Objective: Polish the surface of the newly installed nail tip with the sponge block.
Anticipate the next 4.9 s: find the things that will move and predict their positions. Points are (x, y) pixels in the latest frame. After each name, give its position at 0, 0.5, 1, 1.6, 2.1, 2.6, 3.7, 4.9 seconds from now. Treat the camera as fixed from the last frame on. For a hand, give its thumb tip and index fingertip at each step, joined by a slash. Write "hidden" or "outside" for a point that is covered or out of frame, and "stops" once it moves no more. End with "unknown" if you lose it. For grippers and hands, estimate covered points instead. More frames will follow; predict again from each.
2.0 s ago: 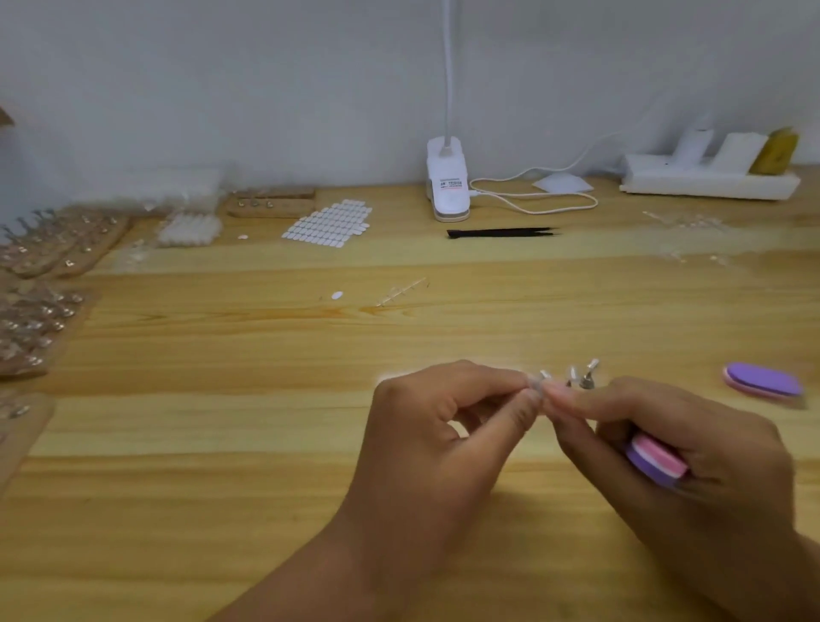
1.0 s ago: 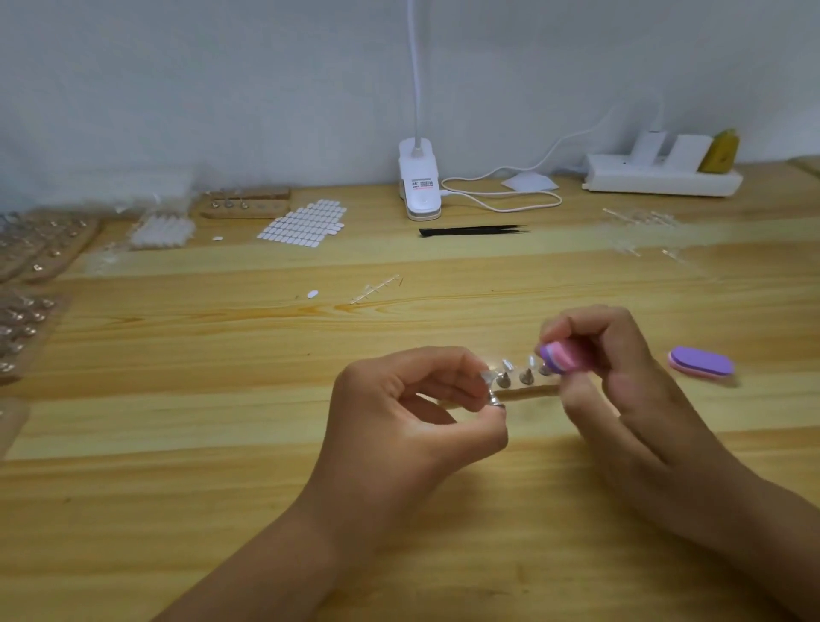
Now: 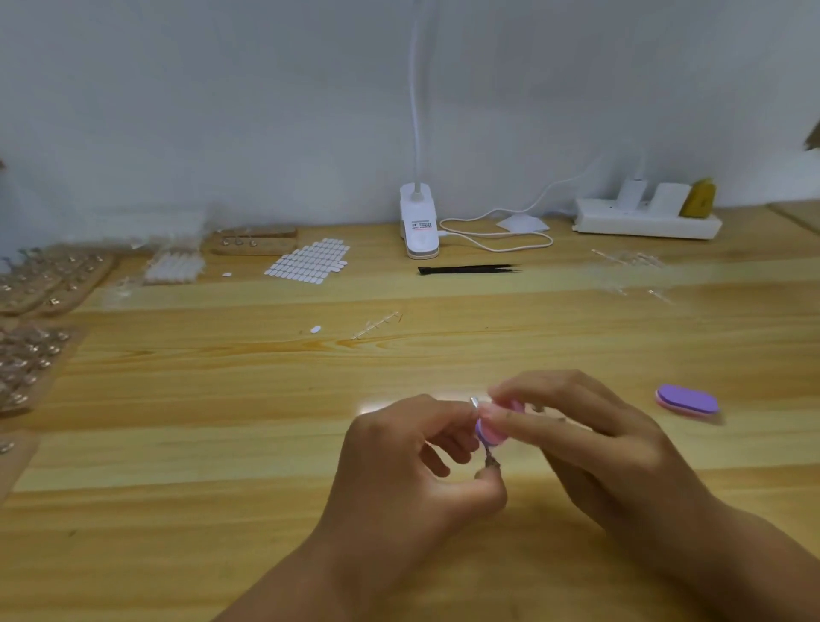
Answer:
pink and purple sponge block: (496, 427) (471, 445) (503, 403) (523, 378) (521, 401) (533, 415) (533, 380) (534, 416)
metal stand with nail tip: (487, 449) (485, 447) (482, 446) (486, 414) (486, 407) (498, 407) (484, 407) (490, 413)
left hand: (499, 470)/(508, 433) (502, 483)/(505, 448) (497, 478)/(495, 449) (492, 445)/(488, 427) (482, 420)/(509, 410) (499, 421)/(520, 404) (473, 418)/(511, 400) (501, 431)/(508, 394)
right hand: (534, 417)/(488, 397) (523, 430)/(467, 415) (543, 403)/(501, 375) (534, 390)/(526, 353) (527, 401)/(528, 373) (538, 408)/(538, 383) (541, 395)/(536, 363) (525, 434)/(502, 387)

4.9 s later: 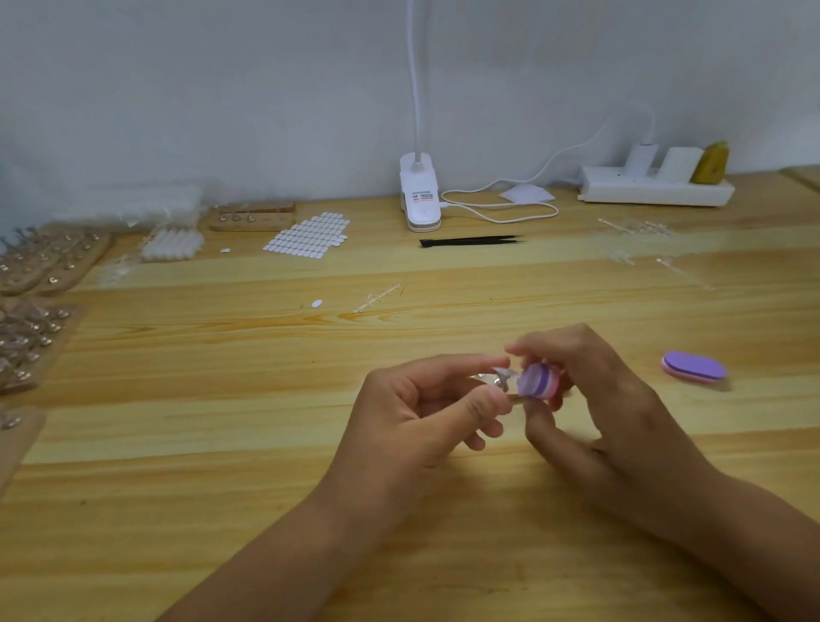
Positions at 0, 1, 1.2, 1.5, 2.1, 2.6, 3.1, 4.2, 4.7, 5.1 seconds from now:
pink and purple sponge block: (539, 382) (524, 354) (504, 378) (507, 375) (539, 354) (521, 384) (510, 408) (540, 346) (499, 389) (497, 384)
metal stand with nail tip: (495, 380) (493, 378) (491, 377) (490, 375) (487, 372) (494, 384) (490, 382) (493, 381) (476, 372) (464, 366)
left hand: (506, 396)/(513, 360) (517, 401)/(514, 369) (521, 406)/(525, 376) (520, 404)/(519, 366) (492, 387)/(502, 381) (492, 395)/(514, 407) (489, 387)/(510, 400) (493, 395)/(509, 411) (479, 382)/(497, 391) (474, 379)/(495, 382)
right hand: (530, 400)/(506, 354) (541, 363)/(537, 319) (522, 384)/(515, 342) (521, 382)/(517, 340) (546, 358)/(535, 331) (539, 378)/(513, 359) (529, 402)/(504, 371) (559, 351)/(541, 320) (533, 383)/(503, 349) (532, 380)/(500, 350)

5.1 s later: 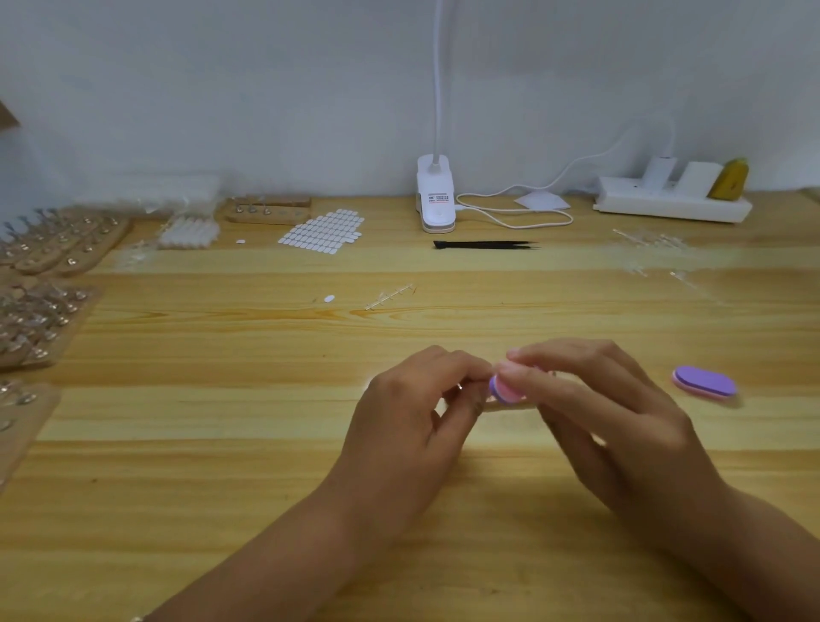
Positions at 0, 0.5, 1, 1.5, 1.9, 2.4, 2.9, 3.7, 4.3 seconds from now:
pink and purple sponge block: (509, 387) (538, 354) (522, 369) (524, 368) (521, 368) (552, 343) (535, 359) (527, 360) (518, 385)
metal stand with nail tip: (478, 368) (464, 360) (472, 384) (463, 400) stops
metal stand with nail tip: hidden (487, 390) (487, 390) (487, 390) (491, 403) (501, 359) (538, 371) (527, 386) hidden
left hand: (487, 381)/(507, 386) (458, 358)/(475, 368) (476, 377)/(490, 380) (476, 407)/(480, 393) (490, 403)/(498, 403) (504, 377)/(501, 342) (528, 391)/(540, 344) (526, 424)/(527, 373) (524, 414)/(527, 365)
right hand: (543, 385)/(513, 354) (560, 364)/(536, 330) (544, 380)/(520, 345) (542, 378)/(520, 344) (538, 384)/(516, 344) (558, 363)/(565, 322) (543, 376)/(545, 336) (541, 367)/(534, 342) (532, 385)/(524, 367)

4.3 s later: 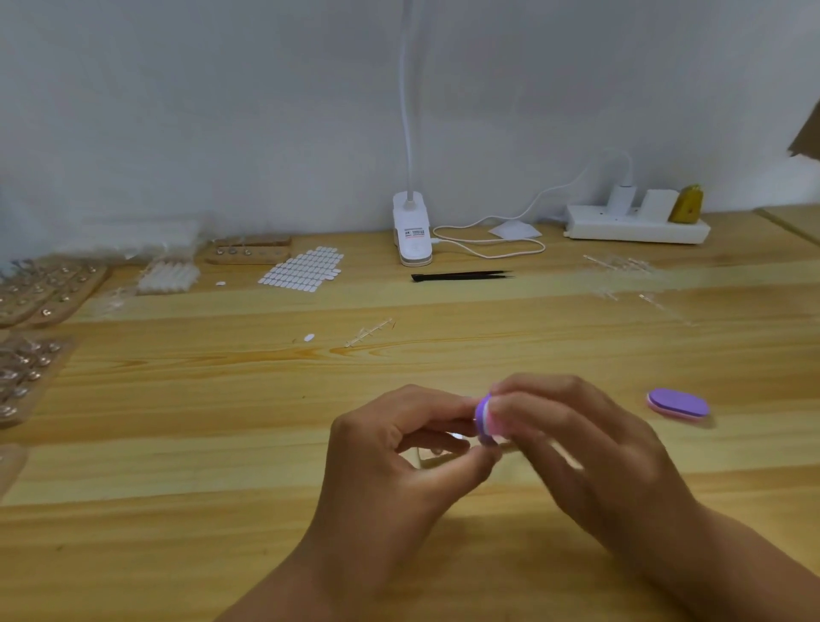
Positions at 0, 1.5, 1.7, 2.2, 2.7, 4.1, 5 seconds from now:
pink and purple sponge block: (492, 421) (528, 378) (505, 427) (531, 368) (493, 408) (513, 381) (495, 398)
metal stand with nail tip: hidden (491, 426) (491, 427) (490, 428) (483, 439) (482, 431) (463, 449)
left hand: (499, 450)/(497, 401) (506, 457)/(502, 394) (507, 456)/(512, 399) (504, 463)/(500, 407) (496, 456)/(504, 412) (494, 449)/(490, 395) (477, 454)/(479, 420)
right hand: (507, 419)/(495, 403) (539, 385)/(528, 368) (521, 420)/(509, 401) (547, 379)/(537, 349) (513, 410)/(498, 381) (525, 389)/(517, 364) (518, 397)/(496, 386)

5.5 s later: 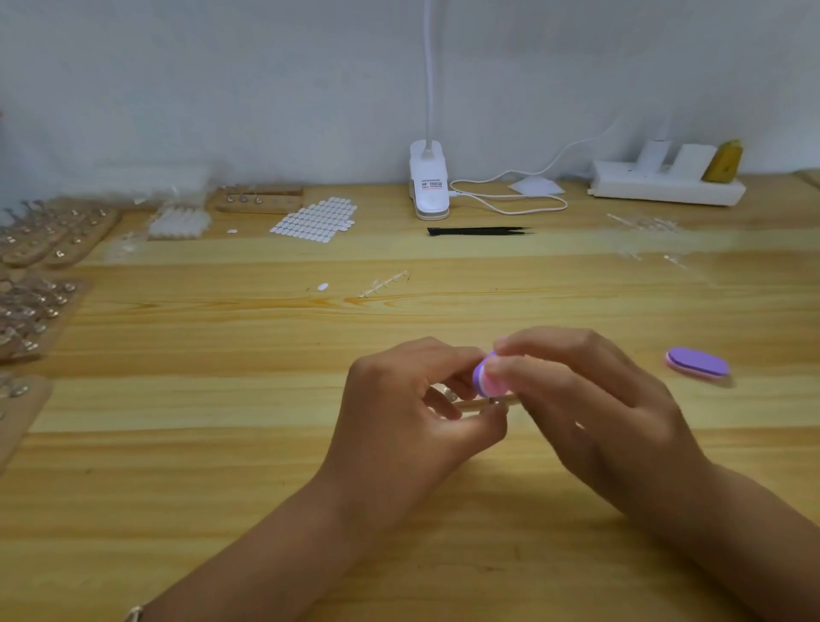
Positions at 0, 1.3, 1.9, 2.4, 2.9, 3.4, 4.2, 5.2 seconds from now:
pink and purple sponge block: (491, 377) (543, 325) (551, 328) (580, 404) (583, 393) (573, 419) (589, 409) (583, 412)
metal stand with nail tip: (493, 400) (511, 360) (491, 353) (504, 380) (516, 374) (516, 385) (518, 370) (519, 372)
left hand: (497, 402)/(510, 368) (523, 399)/(517, 354) (509, 380)/(505, 359) (519, 400)/(515, 358) (500, 384)/(524, 352) (527, 398)/(527, 365) (526, 378)/(515, 356) (523, 397)/(513, 377)
right hand: (518, 375)/(492, 356) (548, 342)/(554, 308) (549, 344)/(554, 311) (525, 386)/(539, 418) (502, 377)/(520, 392) (508, 399)/(518, 393) (528, 376)/(534, 364) (525, 384)/(538, 370)

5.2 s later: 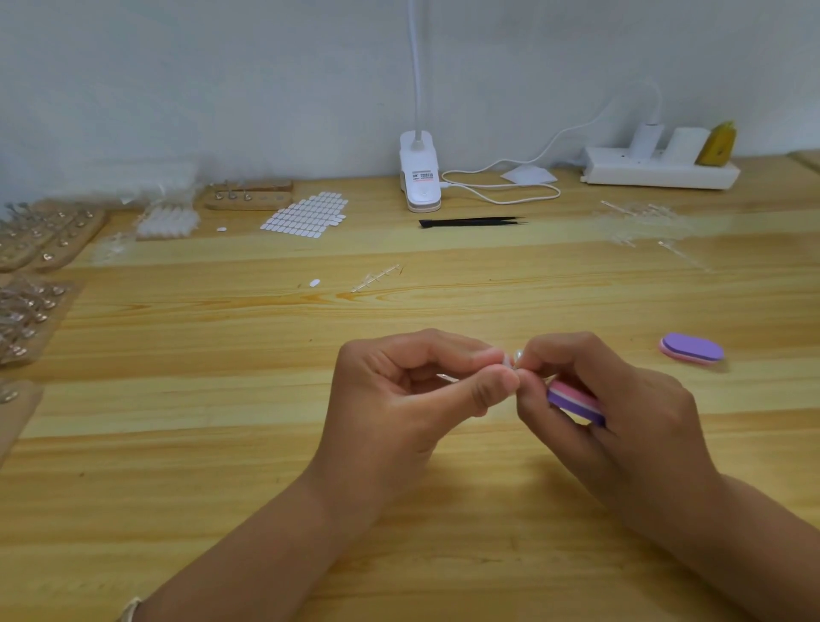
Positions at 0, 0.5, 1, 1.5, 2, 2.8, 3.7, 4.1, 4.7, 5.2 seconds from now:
pink and purple sponge block: (575, 401) (584, 357) (578, 367) (535, 346) (529, 343) (509, 373) (488, 368) (497, 358) (536, 319) (526, 348)
metal stand with nail tip: (510, 363) (524, 343) (508, 374) (496, 377) (497, 380) (498, 392) (487, 389) (489, 380) (500, 343) (503, 353)
left hand: (514, 388)/(504, 369) (518, 376)/(514, 309) (517, 398)/(501, 347) (504, 400)/(498, 360) (502, 405)/(500, 369) (502, 408)/(504, 370) (502, 401)/(497, 369) (500, 400)/(498, 367) (507, 363)/(518, 331) (501, 361)/(516, 332)
right hand: (517, 375)/(529, 361) (536, 336)/(515, 356) (525, 359)/(517, 382) (537, 358)/(523, 306) (538, 346)/(534, 306) (531, 363)/(514, 339) (533, 369)/(496, 342) (533, 361)/(500, 336) (546, 336)/(552, 300) (545, 343)/(545, 319)

